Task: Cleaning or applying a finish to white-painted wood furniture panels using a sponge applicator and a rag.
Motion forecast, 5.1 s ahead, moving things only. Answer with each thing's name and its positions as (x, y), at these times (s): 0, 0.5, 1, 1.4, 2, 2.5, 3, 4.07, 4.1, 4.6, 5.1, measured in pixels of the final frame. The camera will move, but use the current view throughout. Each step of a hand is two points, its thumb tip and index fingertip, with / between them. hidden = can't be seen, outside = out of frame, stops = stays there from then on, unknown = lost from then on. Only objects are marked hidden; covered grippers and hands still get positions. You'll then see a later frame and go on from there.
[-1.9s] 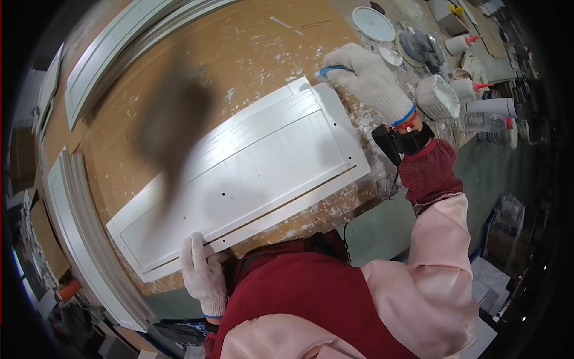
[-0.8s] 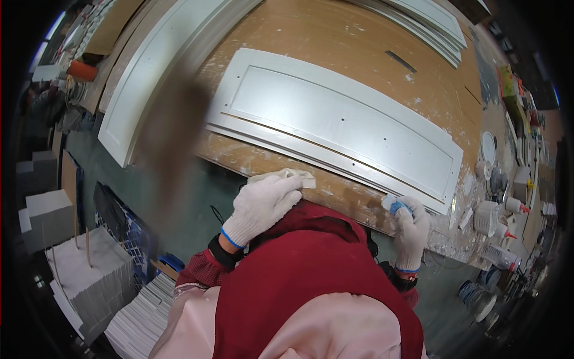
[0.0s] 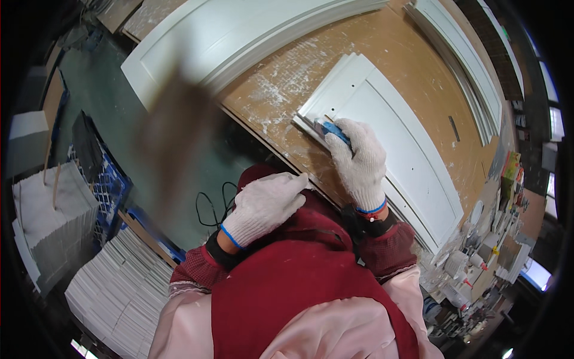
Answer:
small blue applicator: (331, 129) (320, 124) (317, 121) (355, 156) (342, 145) (356, 155) (347, 166) (362, 209) (364, 211) (394, 231) (394, 218)
white rag: (303, 182) (267, 165) (267, 163) (268, 163) (272, 161) (269, 162) (269, 159) (290, 172) (290, 171) (294, 177) (289, 176)
left hand: (299, 199)/(298, 185) (288, 191)/(287, 173) (287, 187)/(290, 169) (287, 190)/(291, 173) (292, 192)/(294, 174) (286, 190)/(288, 173) (291, 189)/(297, 170) (276, 160)/(288, 145) (276, 156)/(288, 140) (313, 144)/(331, 120) (314, 139)/(333, 116)
right hand: (329, 138)/(336, 123) (318, 135)/(322, 120) (316, 130)/(321, 121) (349, 165)/(358, 152) (337, 152)/(346, 141) (350, 162)/(358, 153) (343, 175)/(354, 159) (356, 213)/(366, 207) (358, 215)/(368, 210) (391, 233)/(395, 233) (393, 217)/(397, 219)

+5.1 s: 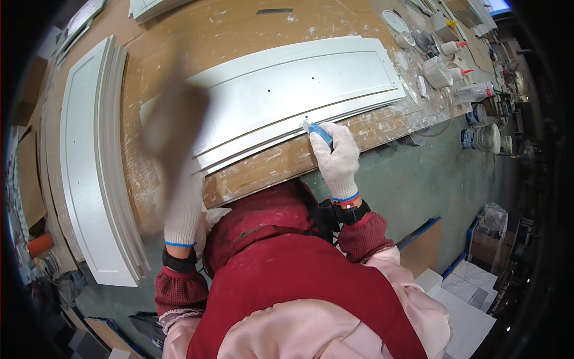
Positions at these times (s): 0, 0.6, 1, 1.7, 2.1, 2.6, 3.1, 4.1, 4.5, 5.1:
small blue applicator: (317, 131) (329, 128) (282, 126) (174, 103) (176, 107) (177, 114) (170, 88) (167, 86) (166, 86) (164, 81)
white rag: (216, 215) (211, 217) (166, 198) (164, 214) (159, 210) (160, 210) (164, 205) (177, 201) stops
left hand: (196, 178)/(184, 152) (196, 175)/(187, 151) (201, 172)/(195, 152) (198, 199)/(189, 177) (190, 191)/(179, 174) (192, 190)/(178, 172) (199, 181)/(188, 160) (208, 177)/(204, 155) stops
right hand: (313, 134)/(321, 128) (326, 132)/(333, 125) (285, 132)/(286, 121) (173, 106)/(181, 98) (176, 109)/(183, 100) (176, 115)/(183, 107) (169, 91)/(177, 83) (163, 90)/(173, 80) (160, 89)/(173, 82) (159, 84)/(172, 76)

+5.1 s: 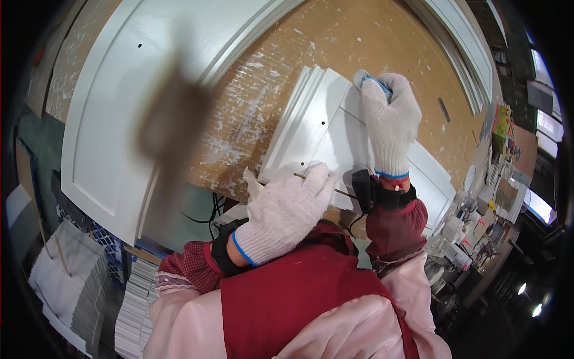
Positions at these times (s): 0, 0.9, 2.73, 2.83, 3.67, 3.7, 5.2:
small blue applicator: (370, 81) (357, 104) (350, 64) (345, 64) (353, 70) (359, 70) (391, 71)
right hand: (367, 82)/(375, 85) (351, 106)/(361, 107) (350, 67)/(358, 67) (346, 65)/(354, 65) (355, 71)/(362, 68) (355, 71)/(362, 69) (402, 78)/(391, 71)

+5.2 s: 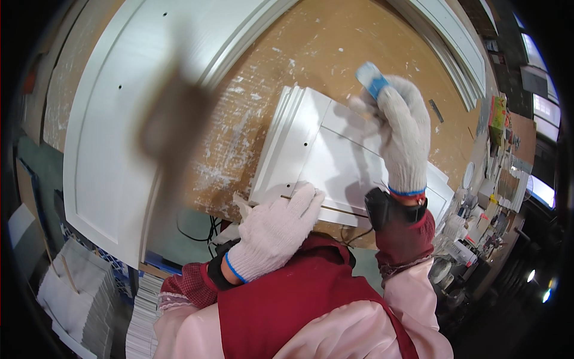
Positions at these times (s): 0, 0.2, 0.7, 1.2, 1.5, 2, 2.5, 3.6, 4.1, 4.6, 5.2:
small blue applicator: (375, 83) (410, 149) (401, 202) (399, 189) (397, 202) (395, 247) (391, 259) (423, 238) (422, 239) (430, 238) (435, 234)
white rag: (241, 207) (240, 204) (230, 215) (242, 218) (209, 216) (247, 224) (238, 225) (355, 243) (358, 244) (357, 244) (363, 245)
left hand: (300, 221)/(315, 194) (299, 221)/(312, 195) (275, 247)/(278, 233) (276, 232)/(245, 230) (276, 219)/(246, 188) (257, 204)/(256, 187) (229, 185)/(230, 165) (373, 215)/(390, 193) (370, 216)/(389, 195) (367, 218)/(384, 194) (370, 219)/(390, 199)
right hand: (386, 90)/(375, 82) (414, 151)/(404, 145) (401, 200)/(390, 201) (401, 188)/(391, 186) (403, 203)/(394, 196) (397, 251)/(392, 244) (393, 262)/(391, 255) (425, 242)/(423, 233) (422, 242)/(421, 233) (431, 243)/(433, 236) (437, 239)/(437, 231)

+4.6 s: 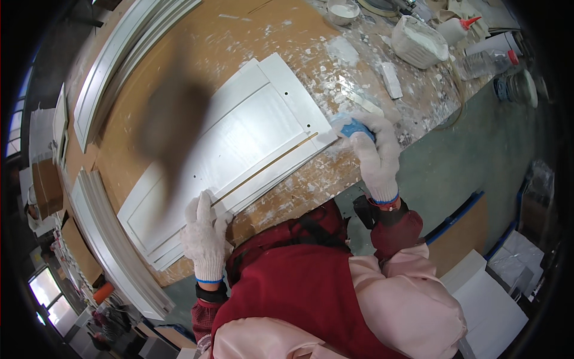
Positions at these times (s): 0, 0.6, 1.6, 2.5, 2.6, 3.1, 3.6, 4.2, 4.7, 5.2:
small blue applicator: (351, 127) (341, 116) (281, 29) (269, 28) (261, 30) (290, 30) (278, 33) (301, 35) (300, 31) (330, 63)
white rag: (227, 249) (227, 248) (188, 238) (188, 238) (188, 239) (188, 240) (192, 248) (190, 245) (190, 241) (191, 237)
left hand: (221, 218)/(202, 193) (226, 215)/(205, 192) (230, 221)/(206, 197) (232, 222)/(208, 198) (232, 222)/(208, 198) (234, 231)/(211, 208) (240, 243)/(216, 224) (237, 242)/(216, 221) (238, 230)/(212, 209) (234, 216)/(211, 194)
right hand: (359, 132)/(360, 114) (352, 119)/(346, 104) (299, 30)/(294, 29) (286, 27)/(285, 27) (277, 27)/(276, 26) (305, 32)/(301, 31) (287, 31)/(285, 34) (310, 34)/(309, 35) (310, 38)/(313, 32) (340, 68)/(334, 70)

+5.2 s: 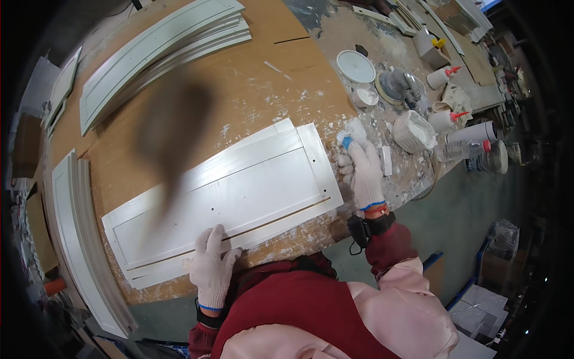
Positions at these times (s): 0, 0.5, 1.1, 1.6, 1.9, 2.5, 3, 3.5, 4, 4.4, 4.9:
small blue applicator: (347, 141) hidden hidden (335, 153) (335, 153) (335, 153) (335, 153) (335, 153) (335, 153) hidden hidden
white rag: (188, 265) (188, 263) (189, 263) (188, 262) (188, 262) (186, 268) (208, 308) (194, 332) (198, 333) hidden hidden
white wooden panel: (227, 197) (227, 197) (227, 197) (227, 197) (227, 197) (227, 197) (227, 197) (227, 197) (180, 219) (195, 235) (86, 135)
left hand: (234, 253)/(217, 228) (234, 248)/(217, 227) (234, 247)/(217, 226) (233, 244)/(216, 225) (233, 244)/(218, 225) (228, 250)/(210, 231) (196, 295)/(181, 282) (187, 307)/(176, 294) (198, 308)/(192, 299) (203, 310)/(196, 299) (195, 314)/(189, 310)
right hand: (351, 146)/(345, 145) (301, 132)/(323, 127) (305, 125)/(314, 126) (326, 115)/(330, 123) (307, 121)/(318, 124) (277, 221)/(269, 198) (254, 240)/(233, 222) (230, 223)/(241, 189) (227, 256)/(199, 234) (240, 246)/(217, 239) (146, 264)/(147, 186)

